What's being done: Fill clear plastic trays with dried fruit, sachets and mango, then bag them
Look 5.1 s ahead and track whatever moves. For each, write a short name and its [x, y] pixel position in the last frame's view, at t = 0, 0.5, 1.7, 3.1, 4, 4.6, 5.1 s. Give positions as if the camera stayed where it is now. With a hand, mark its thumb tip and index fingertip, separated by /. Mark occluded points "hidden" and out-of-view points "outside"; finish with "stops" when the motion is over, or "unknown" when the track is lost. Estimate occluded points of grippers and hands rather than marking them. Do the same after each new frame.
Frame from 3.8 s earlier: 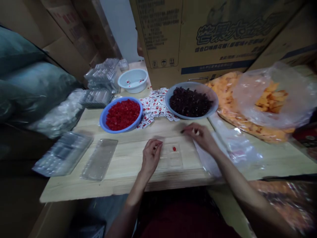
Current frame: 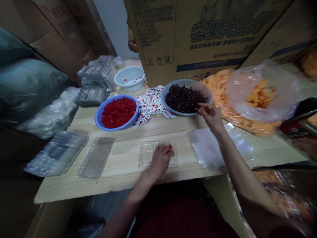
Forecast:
red dried fruit piece: hidden hidden [155, 140] [170, 160] stops
left hand: [171, 156]/[174, 156] [158, 143]/[160, 140] [155, 143]/[158, 141] [106, 158]/[107, 161] [154, 112]/[153, 104] [151, 121]/[150, 112] [146, 110]/[149, 106]
right hand: [198, 110]/[198, 105] [199, 111]/[199, 106] [186, 164]/[181, 161] [176, 169]/[170, 161] [186, 146]/[184, 144] [159, 119]/[157, 111] [161, 117]/[156, 115]

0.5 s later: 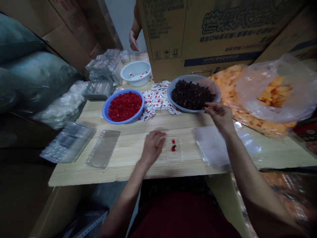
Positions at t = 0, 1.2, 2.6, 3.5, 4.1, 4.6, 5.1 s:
red dried fruit piece: hidden [161, 135] [175, 155] stops
left hand: [163, 138]/[166, 135] [161, 138]/[163, 136] [113, 150]/[114, 152] [161, 108]/[160, 100] [156, 117]/[156, 108] [152, 105]/[156, 102] [156, 110]/[157, 107]
right hand: [207, 108]/[208, 103] [191, 160]/[186, 157] [180, 165]/[175, 157] [192, 143]/[190, 141] [165, 115]/[164, 107] [167, 113]/[162, 111] [181, 122]/[176, 119]

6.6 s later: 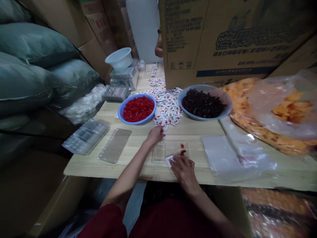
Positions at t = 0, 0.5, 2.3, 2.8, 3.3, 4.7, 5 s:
white and red sachet: [163, 134] hidden [172, 144] stops
orange dried mango slice: hidden hidden hidden hidden [316, 102] [160, 150] [161, 152]
orange dried mango slice: hidden hidden hidden hidden outside [173, 148] [174, 149]
left hand: [164, 135]/[163, 133] [169, 143]/[169, 143] unknown
right hand: [173, 168]/[169, 161] [172, 160]/[171, 159] [286, 100]/[287, 102] [279, 103]/[281, 103] [314, 104]/outside [175, 149]/[175, 144] [175, 151]/[175, 146]

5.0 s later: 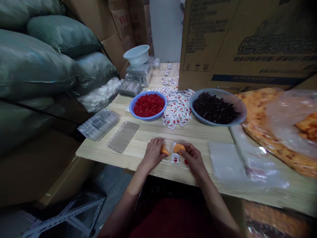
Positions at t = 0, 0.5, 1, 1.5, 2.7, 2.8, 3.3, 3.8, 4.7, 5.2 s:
clear plastic compartment tray: [173, 153] [173, 153] [173, 153] [173, 153] [173, 153] [173, 153] [173, 153] [173, 153] [178, 149] [184, 157]
red dried fruit piece: [189, 146] [189, 146] [189, 146] [189, 146] [189, 146] [189, 146] [189, 146] [189, 146] [189, 146] [198, 150]
red dried fruit piece: [186, 161] [186, 161] [186, 161] [186, 161] [186, 161] [186, 161] [186, 161] [186, 161] [186, 161] [195, 166]
white and red sachet: [176, 159] [176, 159] [176, 159] [176, 159] [176, 159] [176, 159] [176, 159] [176, 159] [176, 159] [184, 164]
white and red sachet: [178, 144] [178, 144] [178, 144] [178, 144] [178, 144] [178, 144] [178, 144] [178, 144] [178, 144] [185, 150]
orange dried mango slice: [165, 150] [165, 148] [162, 144] [163, 144] [167, 147] [167, 147] [167, 147] [167, 147] [167, 147] [172, 153]
orange dried mango slice: [179, 148] [171, 148] [163, 151] [163, 150] [167, 153] [167, 153] [167, 153] [167, 153] [167, 153] [170, 159]
clear plastic tray lid: [123, 136] [123, 136] [123, 136] [123, 136] [123, 136] [123, 136] [120, 134] [170, 151] [178, 149] [184, 157]
left hand: [166, 155]/[165, 142] [162, 144]/[165, 143] [159, 152]/[161, 145] [159, 150]/[163, 149] [132, 136]/[131, 139] [131, 136]/[131, 139] [119, 134]/[121, 133] [145, 150]/[150, 149] [165, 142]/[164, 138] [171, 154]/[171, 148]
right hand: [180, 150]/[180, 145] [173, 150]/[173, 146] [168, 153]/[162, 151] [166, 154]/[162, 155] [167, 160]/[165, 143] [167, 161]/[166, 145] [166, 161]/[168, 144] [186, 152]/[188, 142] [193, 148]/[196, 141] [198, 156]/[203, 145]

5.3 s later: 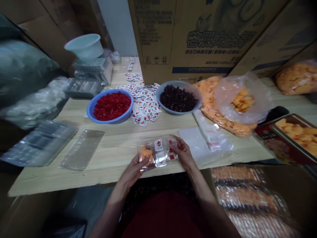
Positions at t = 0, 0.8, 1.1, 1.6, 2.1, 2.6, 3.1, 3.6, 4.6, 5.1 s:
clear plastic compartment tray: [158, 153] [148, 150] [148, 149] [147, 149] [146, 148] [149, 149] [167, 145] [174, 154] [183, 149] [180, 145]
red dried fruit piece: [170, 142] [159, 139] [158, 137] [157, 136] [157, 136] [159, 137] [178, 133] [185, 144] [194, 140] [188, 135]
dark dried fruit piece: [160, 145] [160, 144] [160, 142] [159, 141] [159, 141] [162, 142] [181, 138] [187, 149] [196, 145] [192, 140]
red dried fruit piece: [159, 148] [159, 146] [159, 144] [158, 144] [159, 143] [160, 144] [180, 141] [186, 151] [195, 147] [190, 142]
red dried fruit piece: [171, 157] [161, 151] [161, 149] [160, 148] [160, 148] [163, 149] [182, 146] [187, 158] [197, 153] [193, 147]
white and red sachet: [160, 158] [151, 156] [151, 155] [151, 154] [151, 153] [153, 155] [172, 152] [178, 161] [189, 156] [187, 152]
white and red sachet: [158, 145] [147, 144] [147, 143] [146, 143] [146, 142] [148, 143] [167, 140] [175, 147] [185, 142] [181, 139]
orange dried mango slice: [146, 151] [135, 153] [135, 152] [134, 152] [134, 153] [137, 153] [155, 149] [161, 155] [169, 151] [167, 149]
orange dried mango slice: [147, 158] [139, 160] [140, 159] [139, 159] [139, 159] [142, 159] [160, 155] [165, 161] [174, 157] [172, 154]
clear plastic tray lid: [158, 153] [148, 150] [148, 149] [146, 149] [146, 148] [149, 149] [167, 145] [174, 154] [182, 149] [179, 145]
left hand: [149, 157]/[151, 152] [142, 158]/[140, 152] [142, 157]/[141, 152] [141, 157]/[140, 151] [141, 158]/[140, 150] [144, 159]/[143, 152] [161, 154]/[160, 149] [168, 160]/[166, 154] [177, 154]/[174, 150] [174, 152]/[171, 148]
right hand: [171, 145]/[173, 135] [188, 152]/[188, 155] [186, 149]/[187, 145] [196, 149]/[196, 145] [194, 145]/[195, 148] [192, 145]/[196, 148] [191, 146]/[194, 148] [195, 146]/[196, 147] [205, 155]/[202, 155] [200, 155]/[199, 154]

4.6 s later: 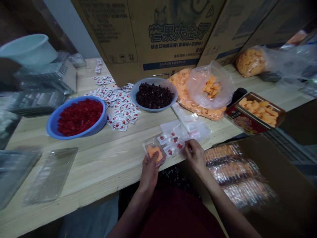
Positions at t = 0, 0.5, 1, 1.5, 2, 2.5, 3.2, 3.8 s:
clear plastic compartment tray: [165, 145] [161, 143] [159, 146] [164, 149] [165, 147] [173, 144] [179, 146] [173, 152]
red dried fruit piece: [173, 134] [167, 130] hidden hidden hidden hidden hidden hidden
red dried fruit piece: [180, 145] [176, 140] hidden hidden hidden hidden hidden hidden
white and red sachet: [169, 151] [167, 147] [164, 151] [169, 155] [173, 150] [177, 144] [186, 149] [180, 152]
white and red sachet: [162, 139] [158, 136] [156, 141] [162, 144] [163, 143] [171, 138] [177, 139] [168, 146]
orange dried mango slice: [153, 151] [150, 149] [148, 152] [154, 156] [155, 156] [164, 150] [170, 151] [167, 161]
orange dried mango slice: [158, 155] [157, 153] [154, 156] [159, 159] [161, 160] [167, 156] [173, 155] [173, 160]
clear plastic tray lid: [165, 145] [161, 143] [159, 146] [164, 149] [165, 147] [173, 144] [179, 146] [173, 152]
clear plastic packaging bag: [178, 138] [177, 136] [173, 136] [172, 138] [171, 138] [178, 140] [179, 145] [172, 155]
left hand: [160, 152]/[157, 149] [157, 150]/[154, 147] [157, 155]/[153, 150] [162, 160]/[160, 154] [164, 158]/[162, 153] unknown
right hand: [187, 145]/[184, 146] [182, 147]/[181, 146] [172, 137]/[172, 136] [174, 133]/[173, 134] [170, 151]/[170, 149] [173, 155]/[171, 159] [169, 173]/[169, 153] [174, 180]/[165, 171]

